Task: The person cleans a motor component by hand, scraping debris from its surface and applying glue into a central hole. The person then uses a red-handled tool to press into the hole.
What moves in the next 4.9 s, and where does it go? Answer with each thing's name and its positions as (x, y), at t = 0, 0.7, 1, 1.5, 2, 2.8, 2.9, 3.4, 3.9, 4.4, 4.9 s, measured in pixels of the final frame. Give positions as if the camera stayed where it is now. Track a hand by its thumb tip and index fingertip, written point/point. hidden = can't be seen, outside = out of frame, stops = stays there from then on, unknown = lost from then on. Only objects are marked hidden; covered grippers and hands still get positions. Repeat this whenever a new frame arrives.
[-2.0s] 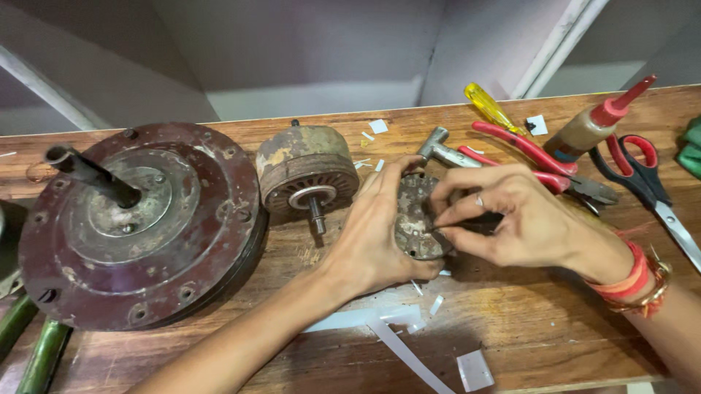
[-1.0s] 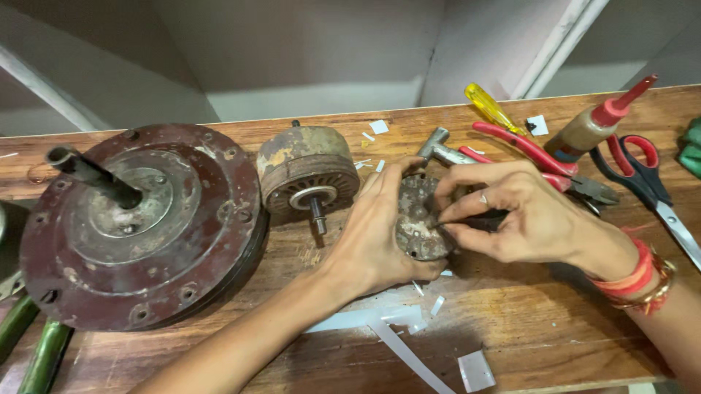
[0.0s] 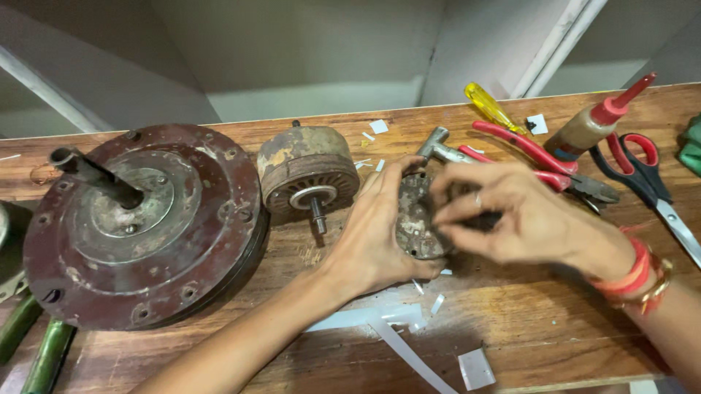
round rusty metal motor cover: (422, 220) (423, 223) (422, 223) (428, 228) (428, 221) (427, 228) (425, 228) (432, 222) stops
dark sandpaper strip: (480, 221) (472, 229) (472, 231) (421, 220) (421, 223) (459, 223) (459, 219) (481, 206) (531, 257) (549, 260) (551, 259)
right hand: (454, 234)/(439, 216) (447, 238)/(425, 218) (448, 239)/(426, 219) (462, 255)/(433, 216) (459, 266)/(429, 211) (441, 231)/(420, 211) (435, 229)/(422, 210) (448, 218)/(444, 207) (445, 218)/(435, 206) (459, 223)/(450, 212) (452, 214)/(441, 200)

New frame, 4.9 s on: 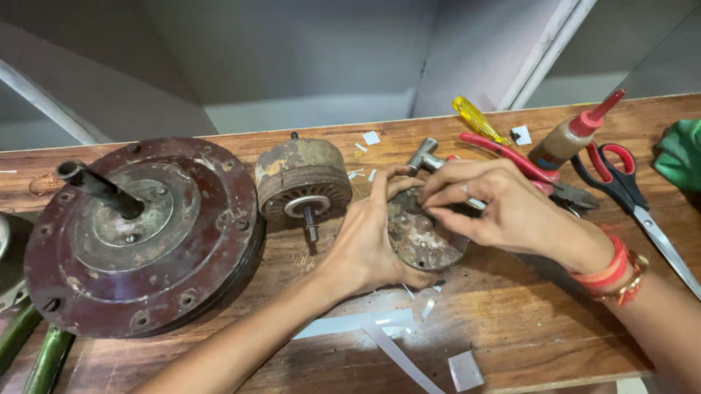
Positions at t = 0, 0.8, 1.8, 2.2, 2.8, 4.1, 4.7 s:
dark sandpaper strip: (531, 262) (522, 259) (517, 255) (514, 252) (519, 255) (518, 258) (399, 224)
right hand: (440, 220)/(430, 207) (436, 235)/(420, 206) (428, 235)/(410, 193) (430, 231)/(410, 190) (426, 229)/(410, 180) (424, 231)/(408, 159) (416, 229)/(408, 151)

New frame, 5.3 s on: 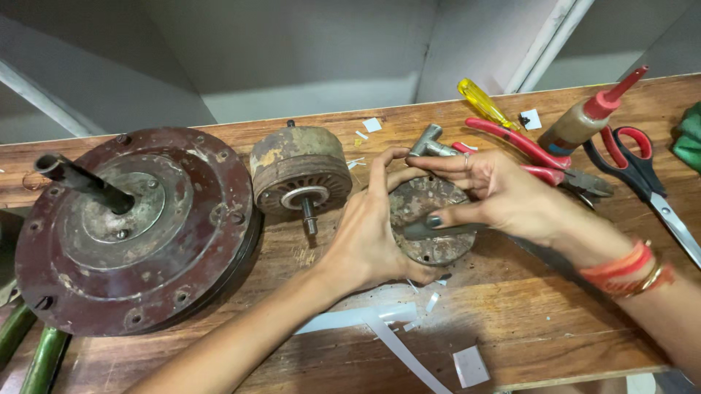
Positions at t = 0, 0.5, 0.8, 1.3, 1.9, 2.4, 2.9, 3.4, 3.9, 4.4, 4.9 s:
dark sandpaper strip: (524, 245) (403, 218) (403, 223) (524, 239) (406, 234) (534, 250) (415, 245) (535, 249) (517, 239) (549, 262) (463, 224)
right hand: (434, 224)/(407, 159) (422, 225)/(413, 159) (421, 229)/(409, 163) (434, 225)/(407, 162) (426, 228)/(410, 164) (430, 225)/(406, 159) (422, 231)/(410, 164) (435, 226)/(409, 162) (440, 200)/(428, 171) (432, 224)/(413, 177) (430, 219)/(408, 168)

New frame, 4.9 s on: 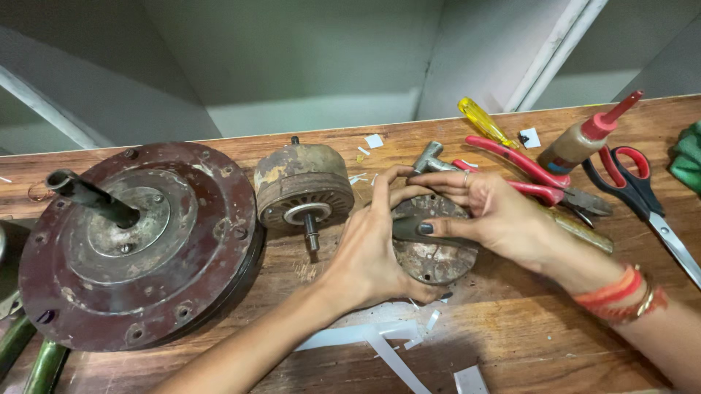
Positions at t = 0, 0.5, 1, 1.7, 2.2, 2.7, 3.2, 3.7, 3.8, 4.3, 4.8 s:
dark sandpaper strip: (462, 241) (515, 256) (476, 244) (466, 240) (465, 241) (491, 250) (508, 252) (495, 249) (500, 250) (508, 250) (507, 249)
right hand: (430, 235)/(409, 184) (442, 235)/(412, 183) (435, 236)/(411, 184) (437, 229)/(409, 182) (434, 226)/(410, 182) (438, 229)/(406, 181) (446, 224)/(412, 178) (435, 220)/(410, 181) (437, 222)/(411, 183) (450, 226)/(419, 183) (448, 225)/(423, 187)

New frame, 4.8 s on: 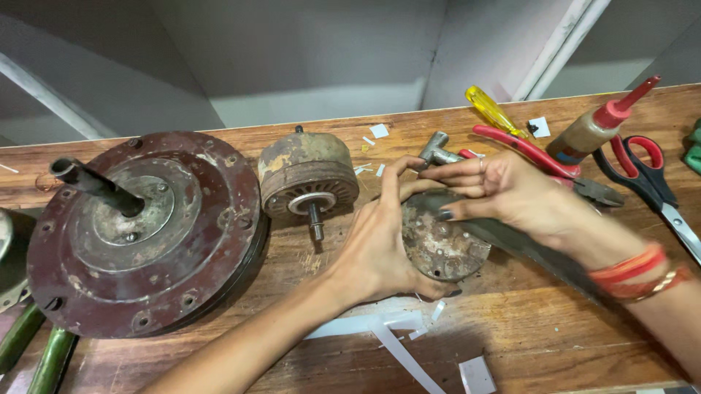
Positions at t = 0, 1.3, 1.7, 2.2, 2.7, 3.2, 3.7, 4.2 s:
dark sandpaper strip: (513, 240) (500, 236) (496, 231) (505, 239) (515, 240) (506, 238) (497, 234) (529, 245)
right hand: (453, 216)/(427, 178) (441, 213)/(426, 175) (442, 212)/(422, 175) (443, 214)/(418, 174) (456, 217)/(424, 176) (447, 214)/(422, 175) (436, 211)/(421, 177) (474, 203)/(464, 194)

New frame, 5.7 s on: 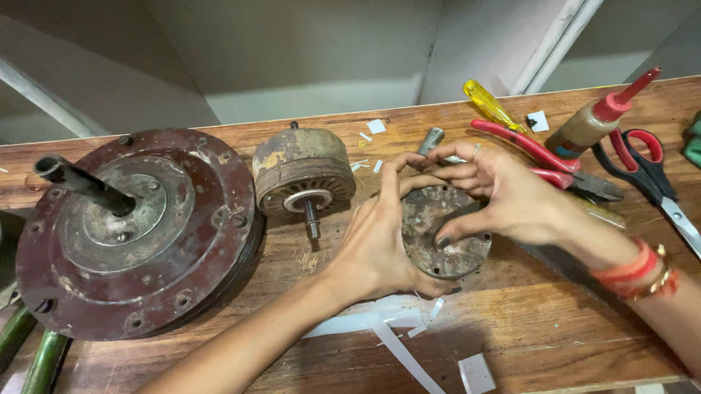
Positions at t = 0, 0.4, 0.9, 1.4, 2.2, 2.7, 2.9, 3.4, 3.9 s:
round rusty metal motor cover: (445, 232) (445, 233) (443, 231) (443, 233) (444, 236) (443, 235) (433, 229) stops
dark sandpaper strip: (539, 253) (543, 256) (549, 259) (538, 247) (538, 248) (557, 268) (545, 256) (523, 256) (487, 250)
left hand: (446, 287)/(415, 153) (444, 287)/(414, 154) (444, 287)/(411, 155) (443, 288)/(414, 154) (440, 291)/(412, 150) (448, 292)/(405, 145) (436, 290)/(407, 140) (437, 287)/(402, 144) (434, 289)/(405, 147)
right hand: (444, 236)/(418, 163) (446, 240)/(415, 150) (440, 243)/(410, 151) (457, 234)/(415, 130) (452, 239)/(411, 136) (436, 246)/(411, 169) (445, 234)/(422, 169) (432, 240)/(411, 180) (425, 242)/(417, 186)

